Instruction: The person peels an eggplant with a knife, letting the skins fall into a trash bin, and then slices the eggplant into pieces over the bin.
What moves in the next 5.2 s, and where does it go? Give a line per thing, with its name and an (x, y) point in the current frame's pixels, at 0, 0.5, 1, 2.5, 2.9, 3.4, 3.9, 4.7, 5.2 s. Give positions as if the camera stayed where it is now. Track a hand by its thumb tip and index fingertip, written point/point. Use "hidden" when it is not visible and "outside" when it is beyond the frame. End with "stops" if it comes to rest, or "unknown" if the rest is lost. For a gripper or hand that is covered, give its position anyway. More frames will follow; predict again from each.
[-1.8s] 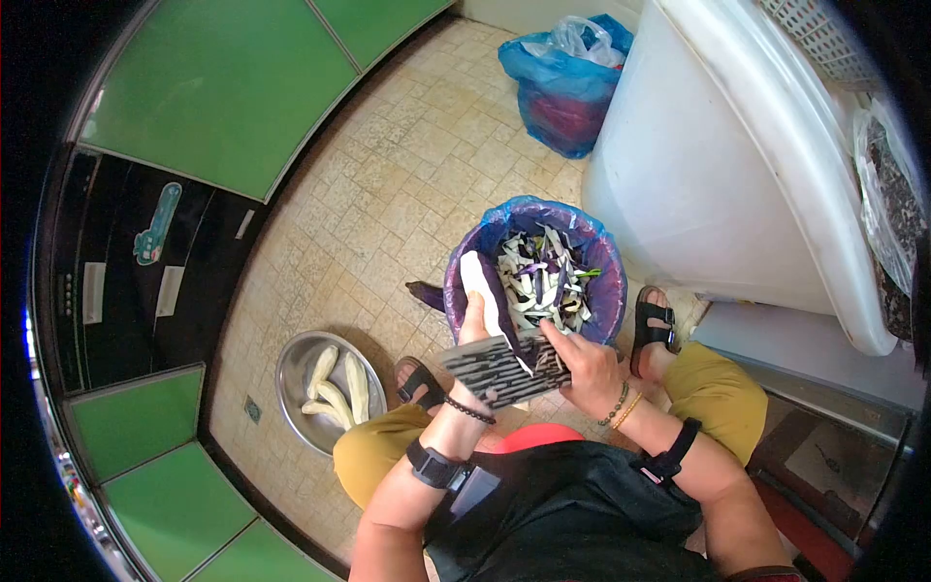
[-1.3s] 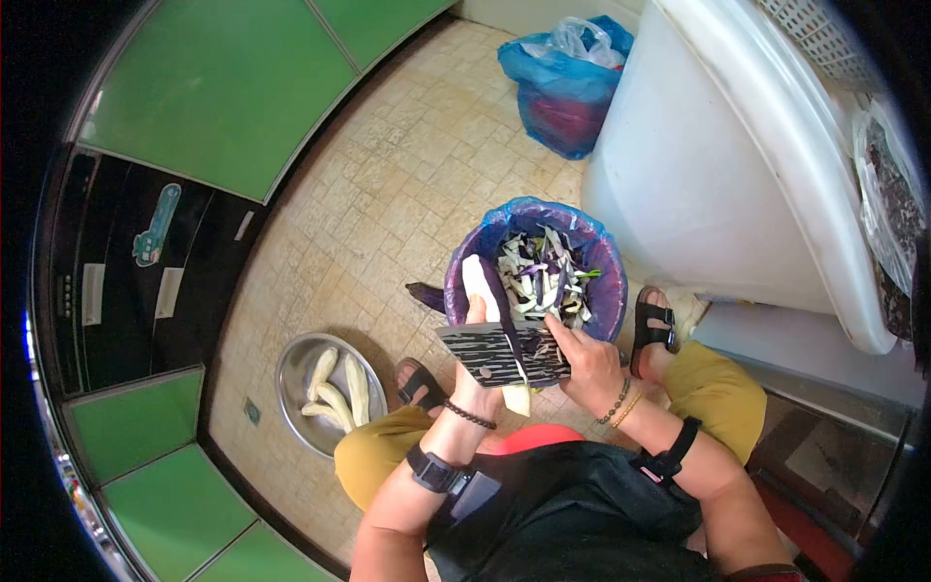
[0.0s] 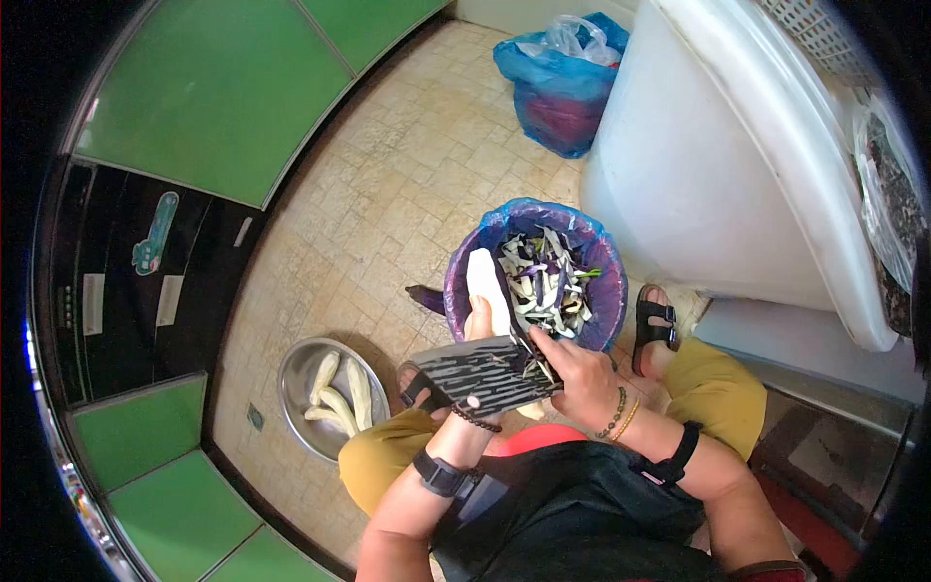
long eggplant: (499, 323) (507, 327) (515, 356) (513, 357) (522, 372) (473, 319) (497, 315) (501, 331) (507, 331)
patterned steel cleaver: (487, 374) (486, 371) (502, 367) (486, 355) (493, 341) (503, 344) (497, 408) (503, 386) (500, 391)
left hand: (474, 301)/(505, 304) (483, 312)/(512, 320) (495, 332)/(513, 336) (493, 334)/(510, 330) (505, 344)/(517, 337) (435, 292)/(478, 292) (460, 273)/(502, 289) (471, 289)/(512, 298) (478, 288)/(527, 292)
right hand: (555, 381)/(536, 324) (546, 372)/(539, 318) (555, 372)/(548, 323) (547, 369)/(537, 321) (547, 350)/(543, 303) (545, 369)/(533, 322) (549, 403)/(542, 347) (554, 376)/(539, 330) (552, 379)/(541, 331)

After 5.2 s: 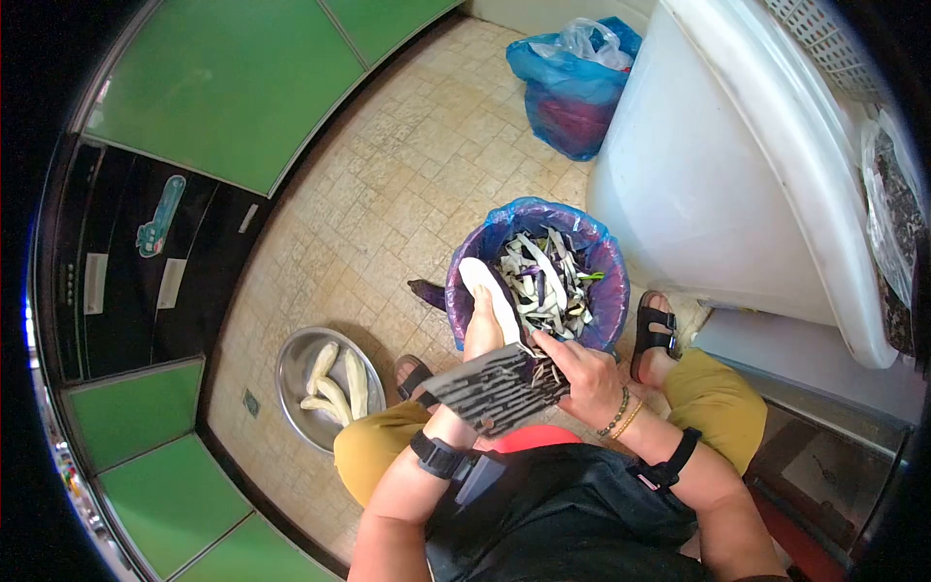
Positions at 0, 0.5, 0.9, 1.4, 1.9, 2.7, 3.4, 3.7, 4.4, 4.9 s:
long eggplant: (506, 329) (504, 330) (505, 344) (502, 355) (513, 348) (513, 351) (516, 370) (530, 386) (498, 334) (501, 338)
patterned steel cleaver: (496, 388) (500, 369) (500, 352) (497, 334) (494, 360) (492, 359) (504, 323) (524, 288) (479, 393) (489, 369)
left hand: (479, 284)/(529, 291) (487, 306)/(532, 313) (463, 323)/(501, 318) (470, 305)/(507, 318) (489, 310)/(518, 317) (498, 317)/(514, 316) (509, 334)/(527, 356) (522, 341)/(547, 368) (475, 294)/(510, 311) (485, 305)/(516, 315)
right hand: (549, 379)/(540, 330) (551, 364)/(541, 319) (552, 361)/(545, 313) (547, 360)/(532, 315) (547, 357)/(538, 314) (548, 366)/(537, 315) (560, 345)/(548, 303) (564, 330)/(557, 308) (540, 385)/(526, 335) (539, 365)/(537, 317)

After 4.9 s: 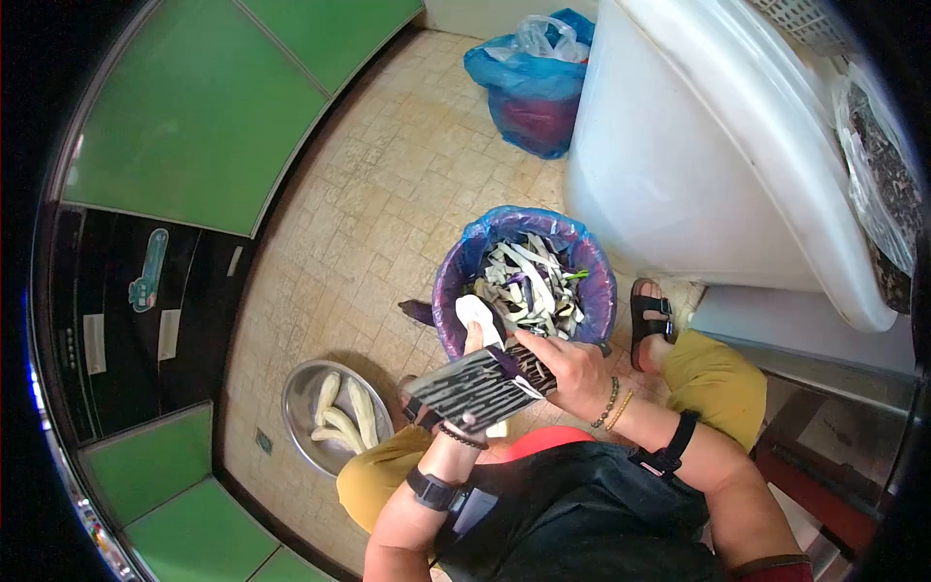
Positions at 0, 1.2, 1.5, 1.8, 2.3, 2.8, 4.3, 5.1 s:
long eggplant: (490, 352) (502, 365) (521, 384) (515, 368) (518, 372) (527, 395) (505, 378) (510, 391)
patterned steel cleaver: (482, 386) (484, 380) (498, 348) (493, 371) (488, 377) (509, 316) (486, 367) (498, 342)
left hand: (471, 322)/(503, 327) (490, 331)/(511, 341) (520, 347)/(534, 362) (507, 355)/(517, 354) (503, 359)/(514, 357) (517, 345)/(535, 357) (475, 340)/(505, 348) (510, 351)/(523, 360)
right hand: (530, 375)/(521, 329) (546, 373)/(523, 327) (552, 359)/(536, 312) (548, 367)/(534, 320) (543, 363)/(533, 321) (564, 337)/(554, 301) (547, 369)/(532, 317) (564, 355)/(543, 310)

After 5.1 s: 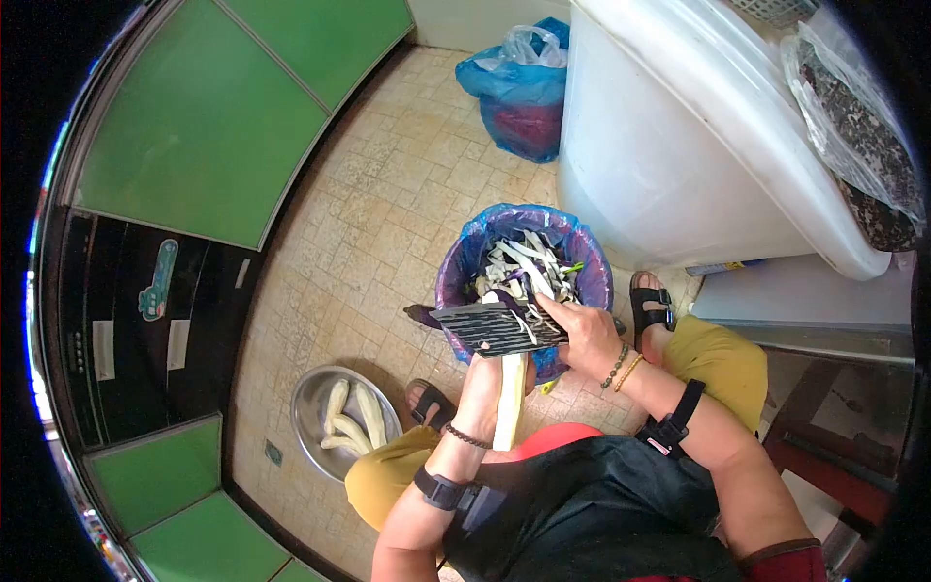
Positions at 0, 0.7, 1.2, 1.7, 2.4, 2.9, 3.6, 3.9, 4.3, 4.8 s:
long eggplant: (512, 372) (505, 371) (517, 379) (511, 393) (511, 387) (503, 377) (499, 393) (497, 382) (511, 373) (497, 376)
patterned steel cleaver: (499, 327) (484, 368) (497, 344) (502, 318) (513, 313) (492, 364) (500, 333) (491, 364) (504, 318) (495, 351)
left hand: (510, 333)/(522, 341) (468, 354)/(491, 349) (506, 342)/(525, 355) (509, 344)/(527, 355) (513, 348)/(532, 360) (496, 367)/(518, 374) (507, 359)/(519, 360) (508, 382)/(509, 368) (527, 369)/(526, 368) (514, 372)/(513, 362)
right hand: (564, 338)/(539, 294) (539, 364)/(520, 315) (562, 337)/(541, 296) (563, 331)/(540, 295) (572, 331)/(553, 295) (546, 365)/(534, 306) (557, 345)/(536, 307) (550, 360)/(533, 307) (563, 336)/(548, 304) (555, 355)/(536, 307)

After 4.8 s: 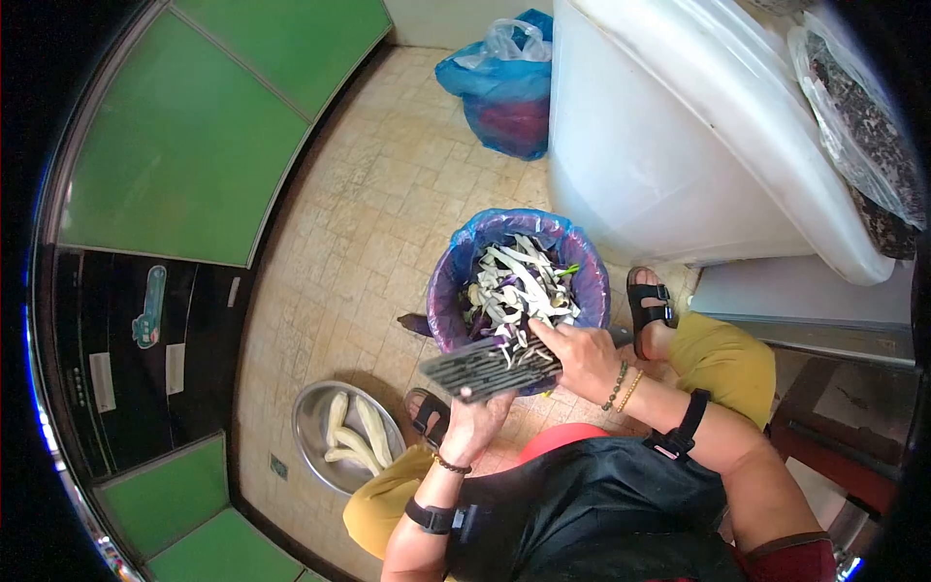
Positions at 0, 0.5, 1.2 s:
long eggplant: (495, 390) (499, 368) (491, 381)
patterned steel cleaver: (490, 367) (502, 318) (494, 353)
left hand: (511, 386)/(510, 375) (515, 384)/(506, 365) (496, 402)/(501, 378)
right hand: (552, 367)/(530, 321) (551, 341)/(535, 314) (555, 355)/(543, 314)

